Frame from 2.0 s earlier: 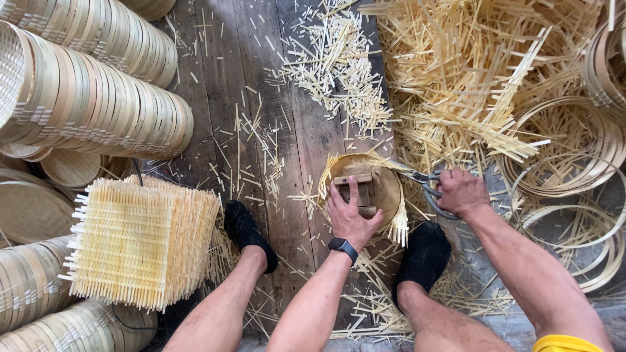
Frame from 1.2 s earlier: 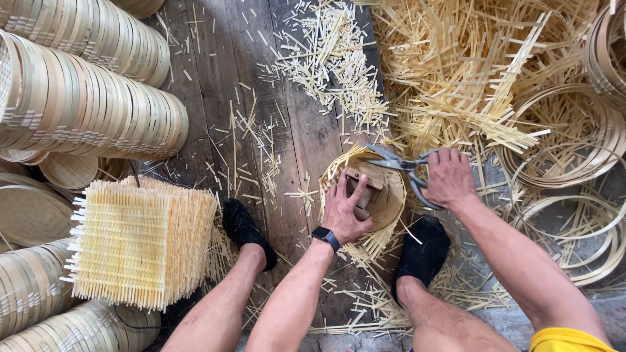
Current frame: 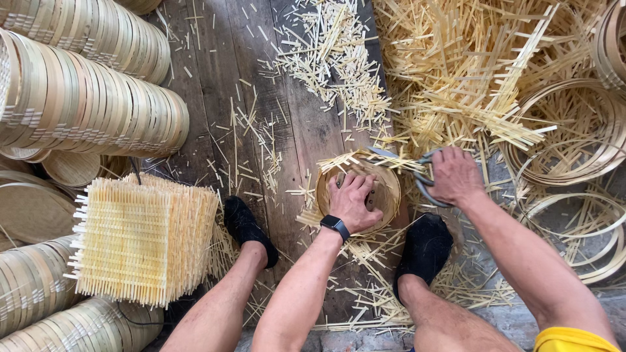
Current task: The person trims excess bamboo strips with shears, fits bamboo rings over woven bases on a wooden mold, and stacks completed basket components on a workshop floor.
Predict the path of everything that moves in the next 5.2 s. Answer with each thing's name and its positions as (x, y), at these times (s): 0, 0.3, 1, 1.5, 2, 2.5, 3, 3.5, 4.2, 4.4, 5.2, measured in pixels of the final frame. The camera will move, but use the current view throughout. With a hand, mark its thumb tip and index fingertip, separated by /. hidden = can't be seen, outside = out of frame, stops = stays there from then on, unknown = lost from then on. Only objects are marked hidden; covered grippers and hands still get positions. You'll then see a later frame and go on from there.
large metal shears: (415, 166) (419, 170) (403, 164) (402, 165) (399, 165) (401, 167) (409, 169) (416, 166) (460, 148) stops
round wooden mold with block handle: (362, 194) (358, 193) (361, 194) (361, 194) (359, 191) (356, 192) (358, 196) (359, 197) (370, 202) (372, 202) (363, 202)
round woven bamboo tray: (359, 196) (355, 193) (360, 194) (361, 195) (357, 192) (356, 192) (357, 196) (358, 197) (373, 199) (375, 199) (366, 202)
left hand: (377, 213)/(373, 175) (376, 205)/(364, 170) (378, 212)/(360, 167) (371, 222)/(374, 171) (383, 200)/(350, 165) (376, 214)/(366, 169) (368, 226)/(378, 186) (366, 227)/(382, 196) (373, 158)/(365, 156) (374, 159)/(368, 156) (330, 194)/(323, 191)
right hand: (422, 178)/(442, 161) (441, 169)/(446, 168) (419, 184)/(434, 159) (430, 162)/(435, 162) (420, 171)/(429, 159) (424, 168)/(433, 160) (423, 173)/(435, 166) (428, 173)/(441, 172) (402, 183)/(408, 181) (404, 183)/(410, 183) (402, 198)/(407, 196)

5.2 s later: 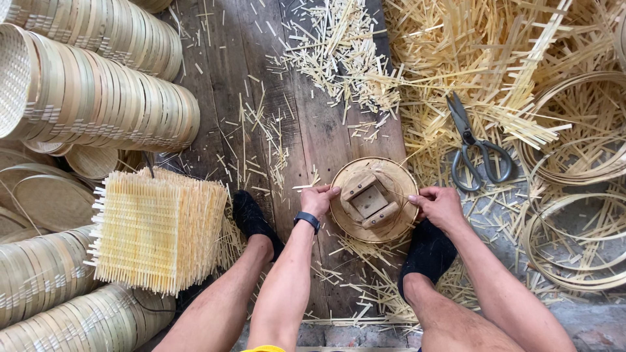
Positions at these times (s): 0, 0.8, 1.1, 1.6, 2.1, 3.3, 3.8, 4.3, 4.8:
round wooden mold with block handle: (371, 199) (361, 185) (377, 185) (373, 192) (412, 195) (358, 190) (358, 185) hidden hidden
round woven bamboo tray: (374, 199) (359, 185) (362, 177) (360, 186) (317, 185) outside hidden hidden hidden
square woven bamboo mat: (140, 233) (140, 233) (140, 233) (140, 233) (140, 233) (141, 238) (158, 172) (358, 193) (354, 182)
left hand: (338, 190)/(331, 187) (338, 214)/(337, 205) (350, 201)/(343, 183) (335, 194)/(340, 177) (289, 196)/(295, 198) (177, 250)/(152, 241) (154, 209)/(162, 217) (341, 214)/(325, 191) (315, 191)/(311, 183)
right hand: (410, 198)/(416, 195) (394, 200)/(407, 195) (371, 206)/(392, 179) (363, 215)/(382, 192) (415, 216)/(421, 192) (400, 211)/(393, 213) (413, 197)/(408, 195) (403, 191)/(406, 181) (395, 184)/(402, 175)

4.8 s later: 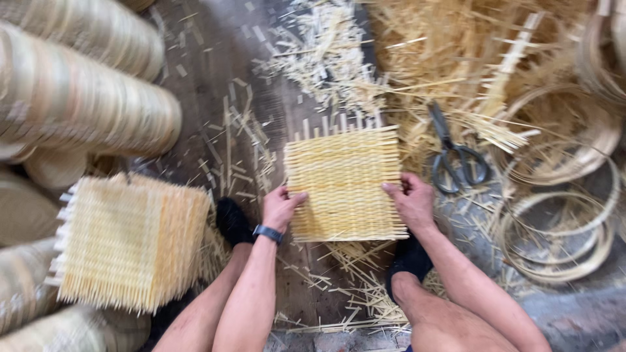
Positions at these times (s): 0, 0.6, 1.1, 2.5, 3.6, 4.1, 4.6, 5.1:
square woven bamboo mat: (345, 184) (360, 182) (360, 182) (360, 182) (360, 182) (360, 182) (360, 182) (358, 171)
thin bamboo ring: (561, 188) (561, 188) outside (324, 281) (341, 199) (343, 201) (337, 199) (336, 188)
left hand: (305, 195)/(299, 188) (288, 185)/(269, 179) (279, 181)/(262, 173) (289, 170)/(300, 185) (317, 180)/(312, 175) (319, 174)/(314, 173) (321, 170)/(318, 169) (324, 160)/(317, 152)
right hand: (384, 185)/(389, 176) (536, 214)/(565, 210) outside (408, 158)/(393, 177) (401, 169)/(406, 158) (404, 169)/(412, 165) (409, 166)/(416, 160) (373, 181)/(388, 153)

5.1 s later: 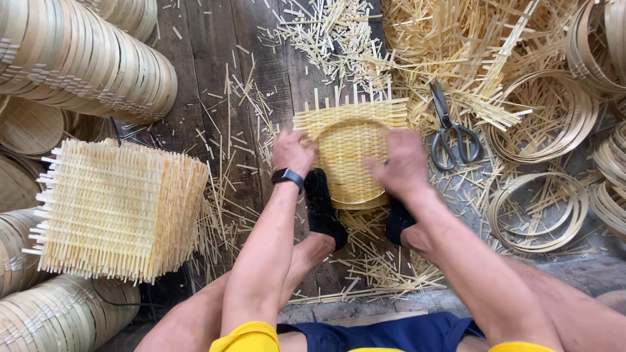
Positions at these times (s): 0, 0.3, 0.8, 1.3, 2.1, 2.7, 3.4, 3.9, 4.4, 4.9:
large metal shears: (447, 125) (447, 125) (447, 125) (447, 125) (447, 125) (447, 125) (447, 125) (430, 140) (429, 181) (408, 161)
square woven bamboo mat: (352, 154) (357, 149) (357, 148) (354, 157) (349, 164) (344, 166) (376, 132) (341, 158) (346, 157) (354, 161)
thin bamboo ring: (352, 161) (359, 161) (357, 156) (354, 158) (349, 164) (344, 166) (373, 138) (344, 161) (347, 159) (355, 165)
left hand: (312, 145)/(305, 136) (350, 117)/(349, 113) (349, 115)/(344, 113) (345, 112)/(343, 115) (342, 112)/(335, 119) (301, 144)/(304, 150) (354, 145)/(359, 133) (368, 175)/(327, 135) (371, 166)/(333, 129) (380, 171)/(343, 139)
right hand: (365, 165)/(379, 138) (330, 203)/(330, 167) (330, 192)/(327, 163) (359, 115)/(357, 120) (366, 108)/(365, 119) (304, 126)/(326, 136) (498, 165)/(503, 164) (432, 174)/(446, 158) (419, 194)/(436, 188) (413, 169)/(427, 164)

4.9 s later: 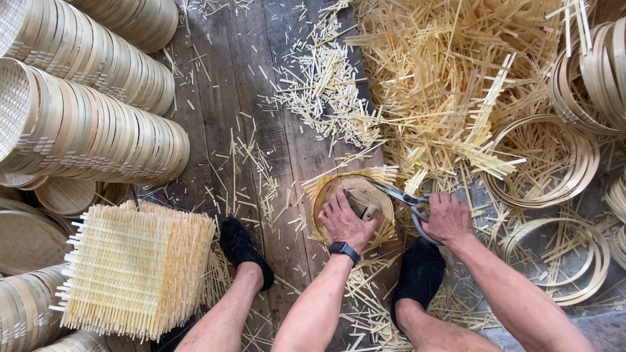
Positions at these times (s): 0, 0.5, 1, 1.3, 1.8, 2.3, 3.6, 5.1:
large metal shears: (411, 201) (400, 190) (405, 192) (400, 188) (400, 186) (401, 189) (394, 188) (402, 193)
round wooden mold with block handle: (356, 206) (364, 211) (362, 216) (364, 214) (367, 214) (360, 214) (353, 218) (351, 215)
square woven bamboo mat: (352, 205) (360, 211) (359, 215) (363, 214) (366, 214) (358, 214) (352, 218) (350, 215)
thin bamboo ring: (353, 209) (360, 213) (359, 215) (363, 215) (366, 215) (358, 215) (352, 219) (350, 215)
left hand: (378, 214)/(340, 185) (378, 226)/(357, 186) (377, 239)/(369, 189) (374, 225)/(350, 182) (379, 230)/(365, 186) (374, 233)/(362, 185) (364, 235)/(376, 215) (375, 228)/(355, 191)
right hand: (417, 209)/(433, 203) (413, 199)/(432, 194) (429, 184)/(436, 187) (421, 187)/(432, 185) (418, 193)/(429, 187) (428, 187)/(433, 187) (415, 192)/(423, 187) (417, 197)/(430, 188)

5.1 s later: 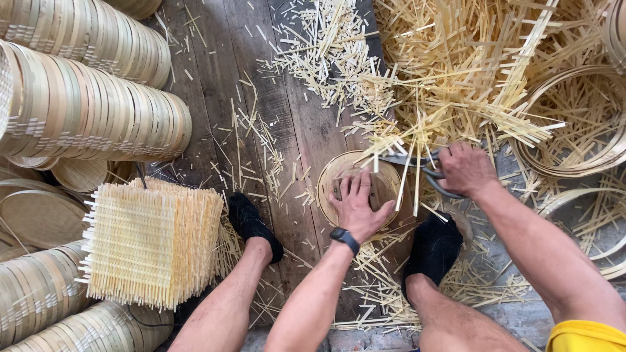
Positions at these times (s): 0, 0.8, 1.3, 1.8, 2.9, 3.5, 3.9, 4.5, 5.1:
large metal shears: (419, 164) (415, 171) (435, 154) (410, 166) (452, 152) stops
round wooden mold with block handle: (360, 190) (361, 191) (359, 184) (366, 200) (367, 212) (362, 210) (360, 203) (354, 190) (355, 201)
square woven bamboo mat: (359, 190) (361, 191) (359, 184) (366, 200) (368, 208) (362, 207) (362, 206) (353, 190) (345, 187)
thin bamboo ring: (359, 190) (361, 191) (359, 184) (366, 200) (368, 208) (362, 207) (362, 206) (353, 190) (345, 187)
left hand: (386, 204)/(365, 164) (378, 210)/(378, 172) (380, 211)/(369, 171) (359, 221)/(387, 196) (373, 163)/(363, 163) (322, 195)/(317, 193) (319, 197)/(320, 198) (331, 222)/(332, 213) (316, 193)/(325, 180)
right hand: (437, 167)/(453, 157) (431, 184)/(449, 176) (439, 172)/(460, 163) (426, 180)/(441, 164) (398, 190)/(403, 192) (399, 199)/(406, 200) (403, 200)/(404, 200) (385, 204)/(392, 202) (345, 217)/(381, 184)

